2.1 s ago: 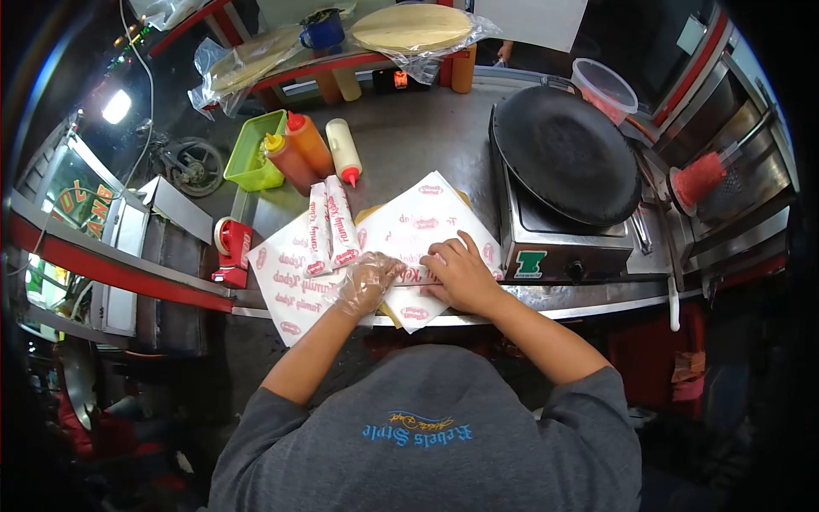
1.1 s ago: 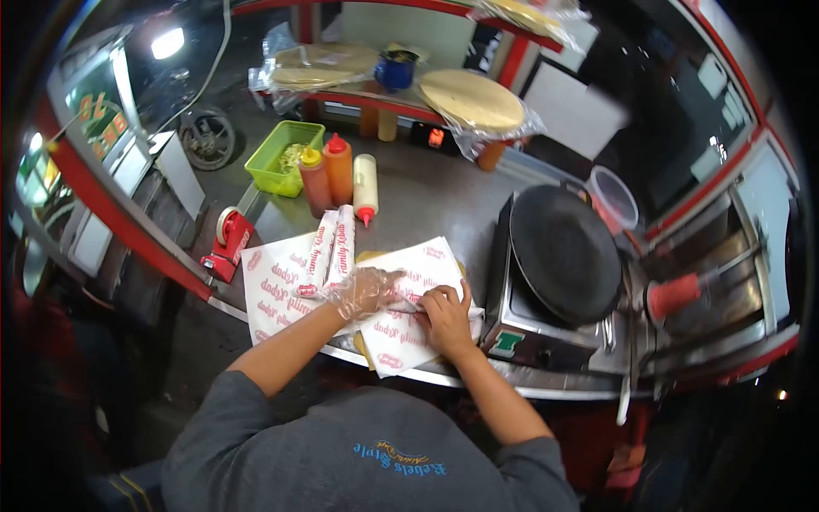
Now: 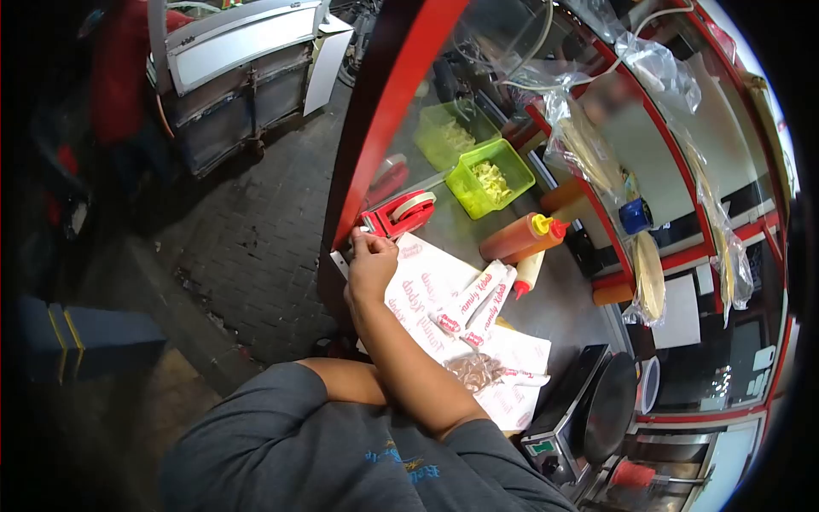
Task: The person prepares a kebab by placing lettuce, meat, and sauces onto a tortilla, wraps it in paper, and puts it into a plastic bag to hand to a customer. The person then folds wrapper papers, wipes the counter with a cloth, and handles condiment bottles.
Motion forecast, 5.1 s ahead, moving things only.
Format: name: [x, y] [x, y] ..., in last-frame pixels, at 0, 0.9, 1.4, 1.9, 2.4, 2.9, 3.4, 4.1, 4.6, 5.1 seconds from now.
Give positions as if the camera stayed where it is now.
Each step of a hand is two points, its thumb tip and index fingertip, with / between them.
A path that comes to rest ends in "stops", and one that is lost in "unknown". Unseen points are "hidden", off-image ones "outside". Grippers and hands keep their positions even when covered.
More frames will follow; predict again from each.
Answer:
paper-wrapped kebab: [512, 375] [493, 376] [515, 373] [554, 357] [501, 362] [513, 369] [513, 371] [507, 370] [510, 366] [517, 371]
red tape dispenser: [399, 215] [399, 215] [399, 215] [399, 215] [399, 215] [409, 207] [424, 199] stops
left hand: [467, 396]/[479, 388] [501, 389]/[499, 379] [526, 396]/[532, 379] [575, 381]/[580, 371] [494, 383]/[486, 377] [479, 400]/[477, 393] [470, 397]/[464, 391] [499, 383]/[488, 380] [504, 382]/[506, 370] [372, 378]/[390, 382]
right hand: [361, 229]/[360, 233] [519, 387]/[503, 395] [506, 392]/[519, 374] [579, 380]/[579, 380] [519, 381]/[533, 373] [379, 227]/[415, 218] [407, 200]/[403, 201] [523, 372]/[524, 368] [528, 382]/[542, 370] [496, 451]/[495, 446]

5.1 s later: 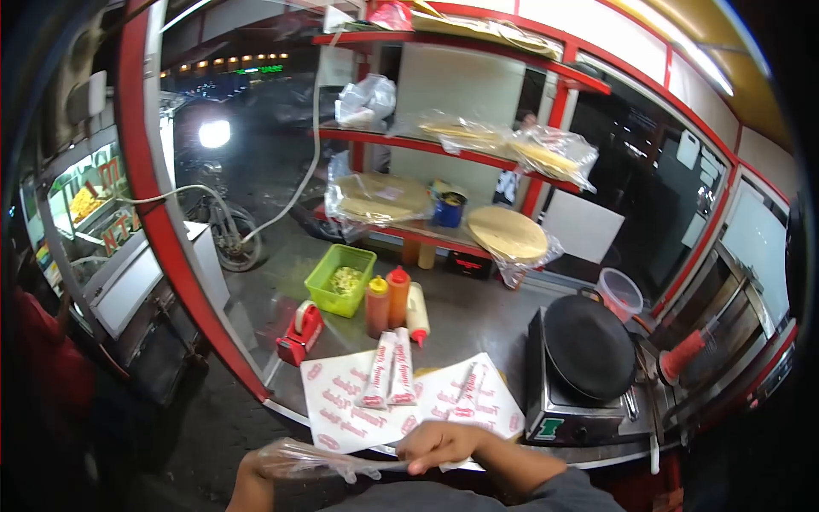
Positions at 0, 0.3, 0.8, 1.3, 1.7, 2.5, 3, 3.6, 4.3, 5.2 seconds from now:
clear plastic bag: hidden hidden hidden hidden hidden hidden hidden [464, 442] [417, 424] [308, 412]
left hand: [309, 461]/[332, 460] [322, 480]/[351, 482] [439, 484]/[439, 477] [468, 503]/[458, 487] unknown
right hand: [413, 462]/[426, 460] [415, 167]/[410, 173] unknown

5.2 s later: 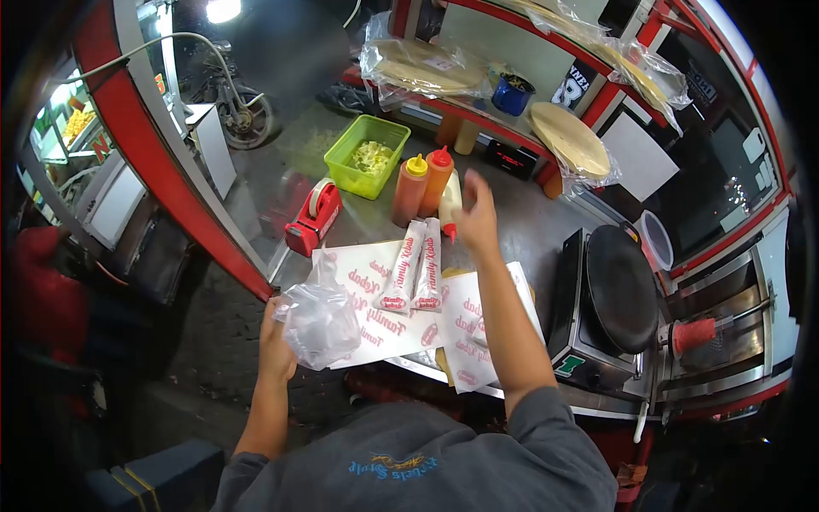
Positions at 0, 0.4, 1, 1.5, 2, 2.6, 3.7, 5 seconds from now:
paper-wrapped kebab: [498, 312] [498, 312] [498, 312] [498, 312] [498, 312] [501, 309] [522, 312] hidden
paper-wrapped kebab: [429, 266] [429, 266] [429, 266] [429, 266] [429, 266] [429, 266] [429, 266] [489, 294]
clear plastic bag: [320, 320] [312, 362] [381, 366] [422, 394] [391, 371] [502, 279] [510, 286] [501, 281]
orange sauce bottle with red cap: [435, 182] [460, 159] [375, 247] stops
dark sauce bottle with yellow cap: [409, 191] [409, 191] [363, 215] [344, 232] [444, 173] [554, 269] stops
left hand: [293, 311]/[293, 296] [305, 371]/[290, 347] [338, 346]/[359, 334] [398, 379]/[421, 367] [358, 388]/[361, 360] [499, 248]/[499, 236] [497, 299]/[490, 299] [481, 307]/[480, 297]
right hand: [457, 206]/[470, 173] [450, 156]/[480, 135] [398, 251]/[415, 217] [371, 222]/[362, 206] [436, 194]/[451, 172] [497, 309]/[530, 295] [510, 315]/[533, 296] [496, 307]/[511, 287]

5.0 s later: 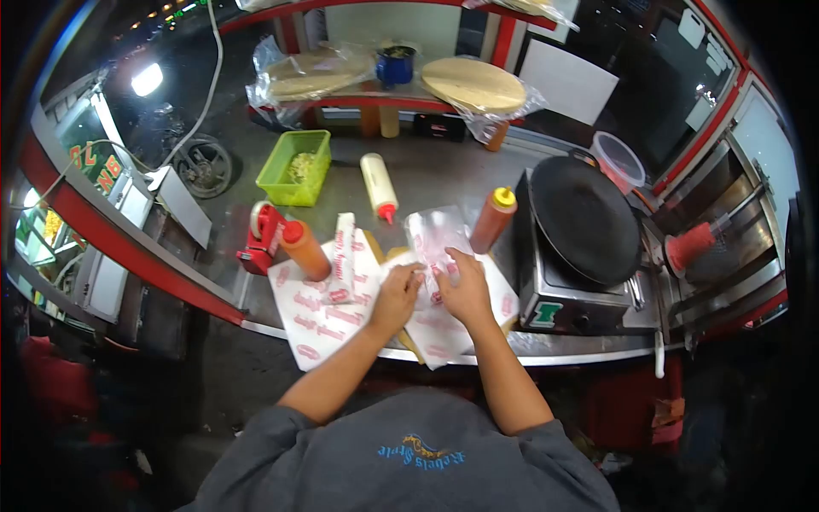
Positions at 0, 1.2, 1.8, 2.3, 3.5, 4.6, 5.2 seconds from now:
paper-wrapped kebab: [342, 259] [434, 271] hidden hidden hidden hidden hidden
clear plastic bag: [436, 246] [428, 249] [424, 264] [423, 259] [234, 394] [171, 367] [205, 236]
left hand: [421, 277]/[420, 267] [422, 278]/[416, 260] [424, 322]/[407, 310] [418, 249]/[421, 260] [211, 425]/[227, 408] [194, 392]/[201, 377] [369, 457]/[384, 450]
right hand: [438, 273]/[450, 249] [433, 293]/[443, 267] [471, 278]/[482, 263] [496, 237]/[485, 246] [181, 463]/[167, 434] [178, 430]/[151, 415] [418, 413]/[418, 403]

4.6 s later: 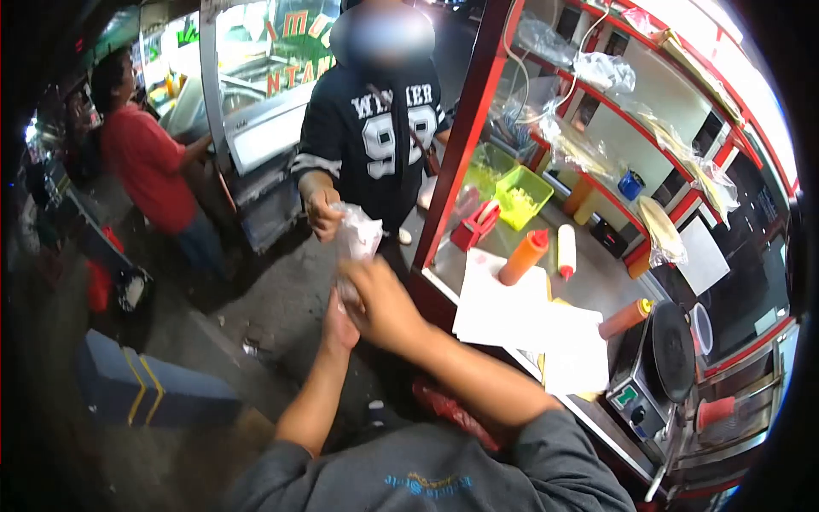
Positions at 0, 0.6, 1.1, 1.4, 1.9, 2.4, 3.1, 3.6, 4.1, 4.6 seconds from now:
clear plastic bag: [357, 250] [507, 193] hidden hidden hidden hidden hidden hidden hidden hidden
orange sauce bottle with red cap: [523, 257] [523, 257] [523, 257] [523, 257] [523, 257] [523, 257] [528, 256] [539, 231] stops
dark sauce bottle with yellow cap: [624, 319] [624, 319] [624, 319] [624, 319] [620, 286] [573, 236] [559, 237] stops
left hand: [333, 286]/[351, 280] [492, 429]/[496, 432] [566, 375]/[568, 365] [565, 379]/[569, 367] [563, 375]/[569, 362] [562, 374]/[567, 357] [547, 270]/[529, 231] [560, 239]/[542, 210] [560, 365]/[561, 353] [561, 361]/[560, 352]
right hand: [351, 302]/[341, 267] [531, 416]/[529, 411] [571, 442]/[569, 436] [590, 391]/[602, 373] [603, 287]/[618, 289] [554, 241]/[574, 234] [591, 349]/[609, 347] [594, 348]/[614, 348] [596, 350]/[613, 348] [600, 347]/[606, 355]

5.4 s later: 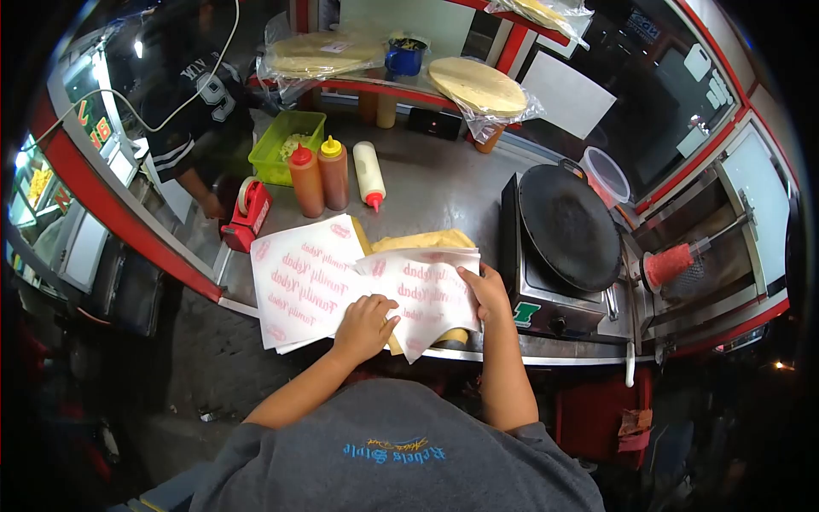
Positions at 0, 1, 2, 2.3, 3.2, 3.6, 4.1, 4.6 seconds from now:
stack of printed wrapper papers: [424, 294] [339, 282] [391, 271] [421, 292] [329, 263] [321, 276] [306, 270] [427, 249]
stack of printed wrapper papers: [307, 282] hidden [296, 293] [311, 289] [281, 316] [295, 304] [326, 312] [423, 255]
left hand: [397, 319]/[395, 308] [219, 307]/[240, 301] [266, 295]/[254, 285] [269, 263]/[261, 255] [267, 248]/[255, 236] [276, 284]/[252, 262] [265, 273]/[244, 260] [393, 280]/[386, 262]
right hand: [459, 269]/[472, 265] [382, 250]/[390, 230] [442, 274]/[442, 253] [473, 300]/[473, 270] [364, 241]/[378, 226] [351, 250]/[367, 248] [359, 280]/[357, 257] [476, 284]/[487, 264]

